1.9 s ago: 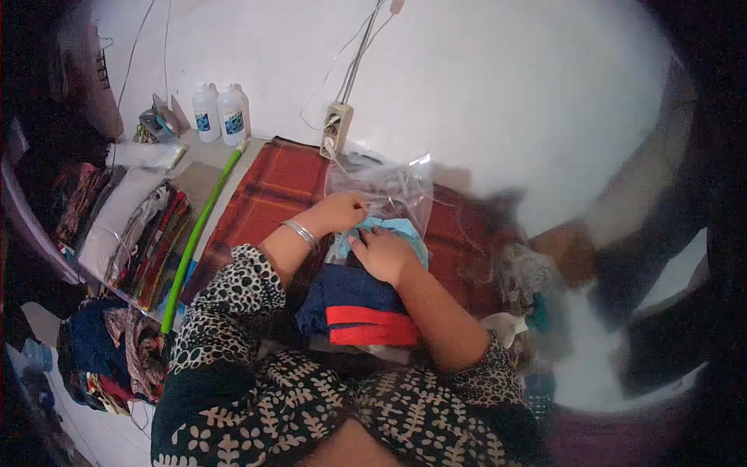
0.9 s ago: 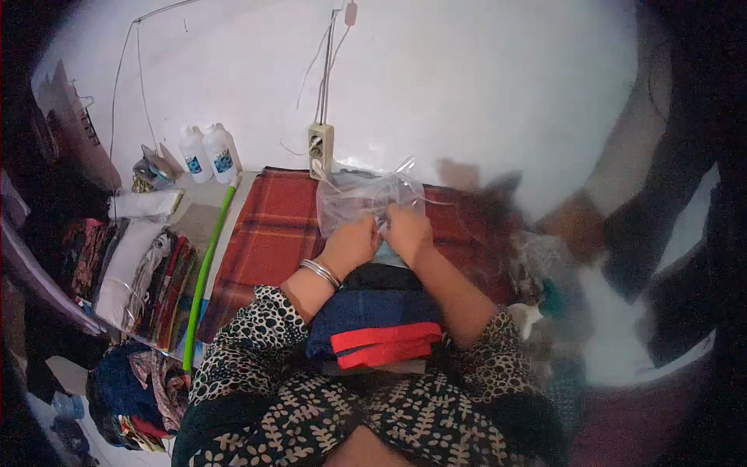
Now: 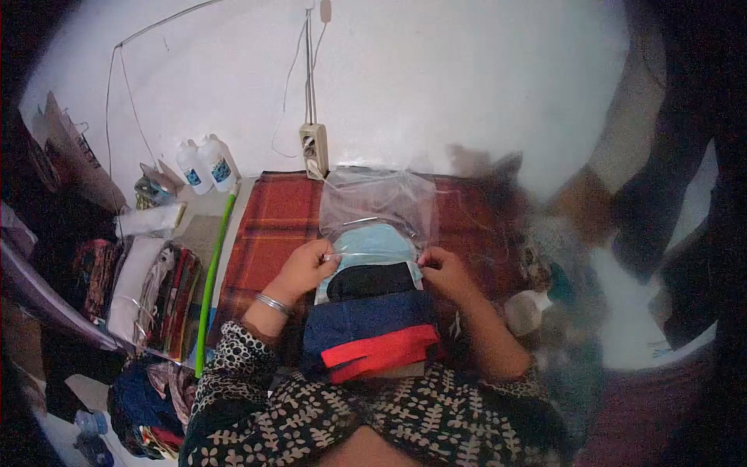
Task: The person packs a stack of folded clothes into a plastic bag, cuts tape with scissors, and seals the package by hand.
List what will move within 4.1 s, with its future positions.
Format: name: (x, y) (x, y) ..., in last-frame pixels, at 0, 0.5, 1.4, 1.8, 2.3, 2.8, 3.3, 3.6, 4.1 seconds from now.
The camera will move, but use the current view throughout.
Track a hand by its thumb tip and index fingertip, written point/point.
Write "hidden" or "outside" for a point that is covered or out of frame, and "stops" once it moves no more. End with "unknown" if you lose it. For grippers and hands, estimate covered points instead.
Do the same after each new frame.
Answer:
clear plastic bag: (378, 212) (371, 216) (374, 209) (370, 206) (377, 207) (374, 208) (370, 220) (370, 222) (357, 211)
left hand: (340, 265)/(328, 261) (325, 278)/(319, 274) (339, 294)/(338, 288) (341, 296)/(348, 294) (341, 302)/(341, 298) (321, 315)/(325, 308) (325, 267)/(326, 256) (323, 266)/(319, 260) (338, 263)/(337, 265)
right hand: (419, 270)/(418, 263) (424, 281)/(423, 273) (423, 302)/(422, 296) (425, 311)/(423, 305) (427, 316)/(424, 311) (438, 303)/(436, 297) (351, 295)/(354, 263) (352, 300)/(354, 270) (362, 284)/(364, 258)

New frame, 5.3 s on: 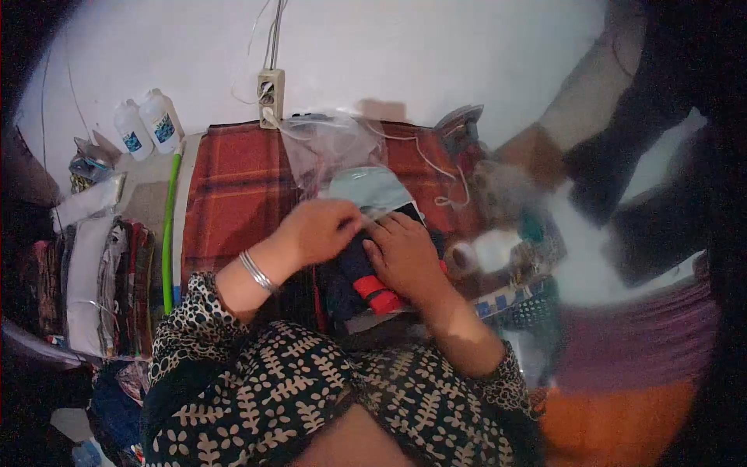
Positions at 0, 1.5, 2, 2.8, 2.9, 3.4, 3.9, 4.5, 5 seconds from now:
clear plastic bag: (338, 158) (347, 151) (355, 151) (368, 160) (367, 162) (362, 170) (362, 168) (365, 178) (368, 171)
left hand: (352, 224)/(350, 216) (416, 231)/(409, 225) (409, 251)/(404, 242) (344, 246)/(337, 227) (341, 254)/(333, 227) (332, 255)/(326, 238) (325, 249)/(325, 237) (322, 275)/(320, 268) (418, 270)/(423, 250)
right hand: (367, 244)/(367, 218) (431, 217)/(438, 211) (436, 241)/(438, 232) (433, 249)/(436, 245) (431, 250)/(435, 247) (431, 250)/(434, 248) (421, 248)/(423, 246) (420, 250)/(422, 247) (421, 259)/(426, 254)

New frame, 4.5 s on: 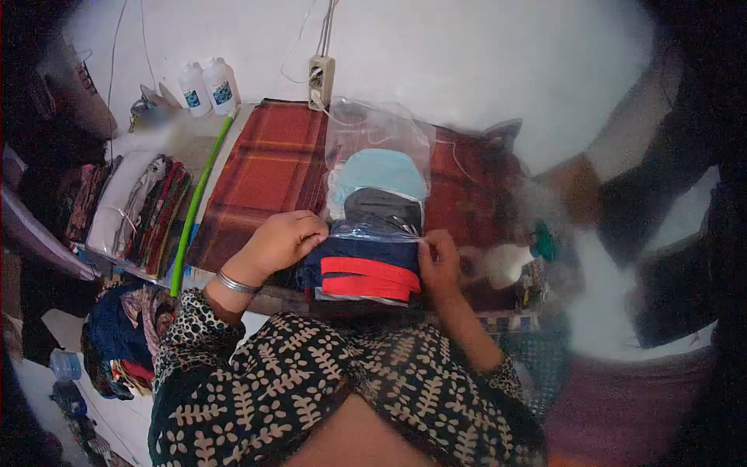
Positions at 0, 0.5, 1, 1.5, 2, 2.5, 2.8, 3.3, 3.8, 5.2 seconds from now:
clear plastic bag: (378, 163) (382, 159) (383, 168) (382, 170) (386, 169) (383, 171) (382, 171) (374, 169) (374, 172) (363, 182)
left hand: (321, 239)/(320, 233) (414, 259)/(422, 241) (408, 260)/(423, 246) (413, 265)/(423, 252) (422, 261)/(425, 249) (421, 263)/(423, 255) (419, 267)/(421, 260) (418, 269)/(419, 264) (418, 268)/(419, 259) (312, 262)/(305, 258)
right hand: (423, 243)/(426, 241) (423, 252)/(427, 248) (424, 274)/(426, 262) (428, 262)/(424, 257) (417, 263)/(421, 260) (418, 266)/(418, 259) (417, 263)/(423, 251) (413, 252)/(420, 246) (415, 261)/(417, 257) (348, 279)/(334, 252)

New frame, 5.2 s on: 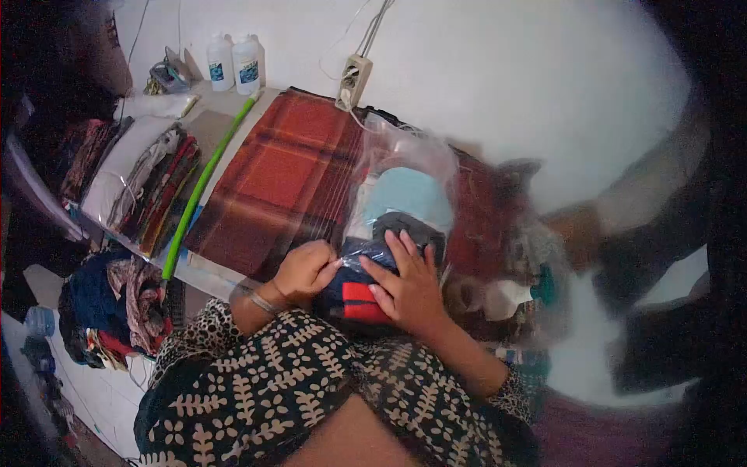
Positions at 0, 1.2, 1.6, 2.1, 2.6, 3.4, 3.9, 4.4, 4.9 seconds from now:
clear plastic bag: (402, 190) (393, 199) (392, 197) (390, 207) (388, 194) (377, 203) (382, 197) (388, 211) (391, 192)
stack of folded clothes: (388, 248) (388, 248) (386, 247) (380, 252) (381, 234) (368, 247) (372, 243) (371, 258) (372, 234)
left hand: (338, 264)/(331, 259) (332, 174)/(352, 180) (346, 202)/(365, 221) (329, 253)/(335, 240) (325, 239)/(324, 235) (301, 283)/(304, 279) unknown
right hand: (376, 287)/(367, 258) (454, 211)/(453, 200) (435, 221)/(407, 223) (409, 284)/(409, 268) (399, 262)/(399, 248) (392, 276)/(395, 261) (389, 277)/(393, 262) (409, 326)/(412, 311) (388, 298)/(392, 283)

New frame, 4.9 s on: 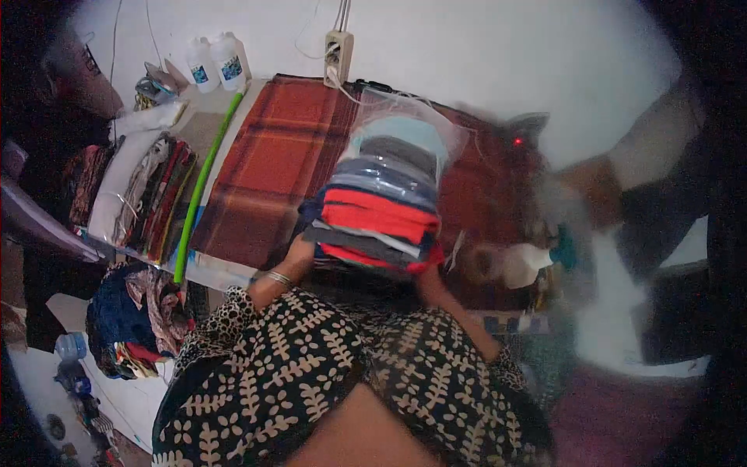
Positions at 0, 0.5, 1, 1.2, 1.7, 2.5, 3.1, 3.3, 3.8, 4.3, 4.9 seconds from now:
clear plastic bag: (397, 158) (398, 159) (399, 163) (394, 167) (381, 173) (383, 181) (367, 171) (359, 168) (379, 200) (389, 203) (391, 227)
stack of folded clothes: (381, 204) (384, 212) (384, 212) (384, 212) (384, 212) (384, 212) (361, 211) (356, 209) (377, 224) (388, 227) (391, 237)
right hand: (407, 270)/(410, 254) (458, 227)/(457, 220) (427, 248)/(435, 244) (426, 248)/(432, 242) (427, 245)/(429, 233) (420, 298)/(423, 288) (383, 298)/(381, 287) (383, 306)/(383, 299) (451, 161)/(444, 161) (445, 173)/(410, 178) (452, 229)/(408, 236)

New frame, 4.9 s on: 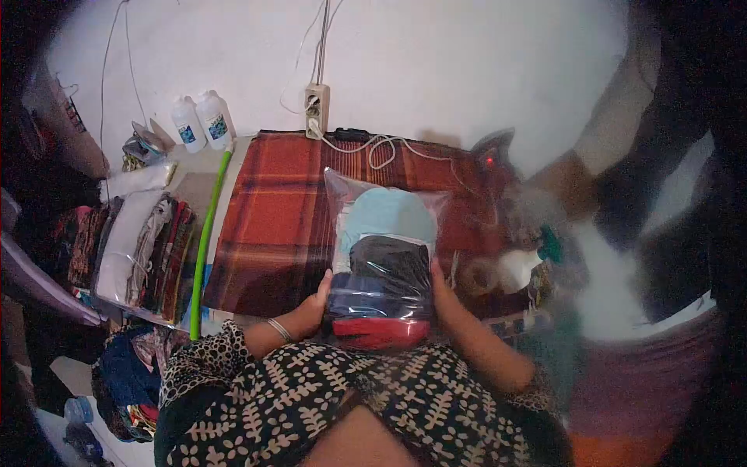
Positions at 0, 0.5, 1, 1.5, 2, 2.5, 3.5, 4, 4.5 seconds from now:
clear plastic bag: (382, 262) (379, 273) (379, 274) (381, 268) (393, 214) (395, 194) (413, 227) (429, 221) (396, 195)
stack of folded clothes: (382, 271) (380, 279) (379, 278) (381, 274) (392, 227) (390, 223) (384, 246) stops
white spray bottle with green nozzle: (521, 267) (521, 267) (521, 267) (521, 267) (521, 267) (521, 267) (521, 267) (517, 283) (545, 268)
left hand: (327, 267)/(361, 288) (321, 300)/(342, 320) (328, 268)/(356, 279) (336, 289)/(346, 289) (333, 237)/(327, 230) (267, 151)/(262, 167) (307, 209)/(294, 126) (342, 193)/(335, 177) (257, 221)/(257, 179)
right hand: (437, 254)/(399, 267) (435, 275)/(410, 285) (436, 271)/(401, 279) (441, 298)/(414, 300) (447, 247)/(451, 242) (510, 182)/(507, 199) (528, 210)/(521, 212) (541, 279)/(546, 277) (576, 216)/(568, 218)

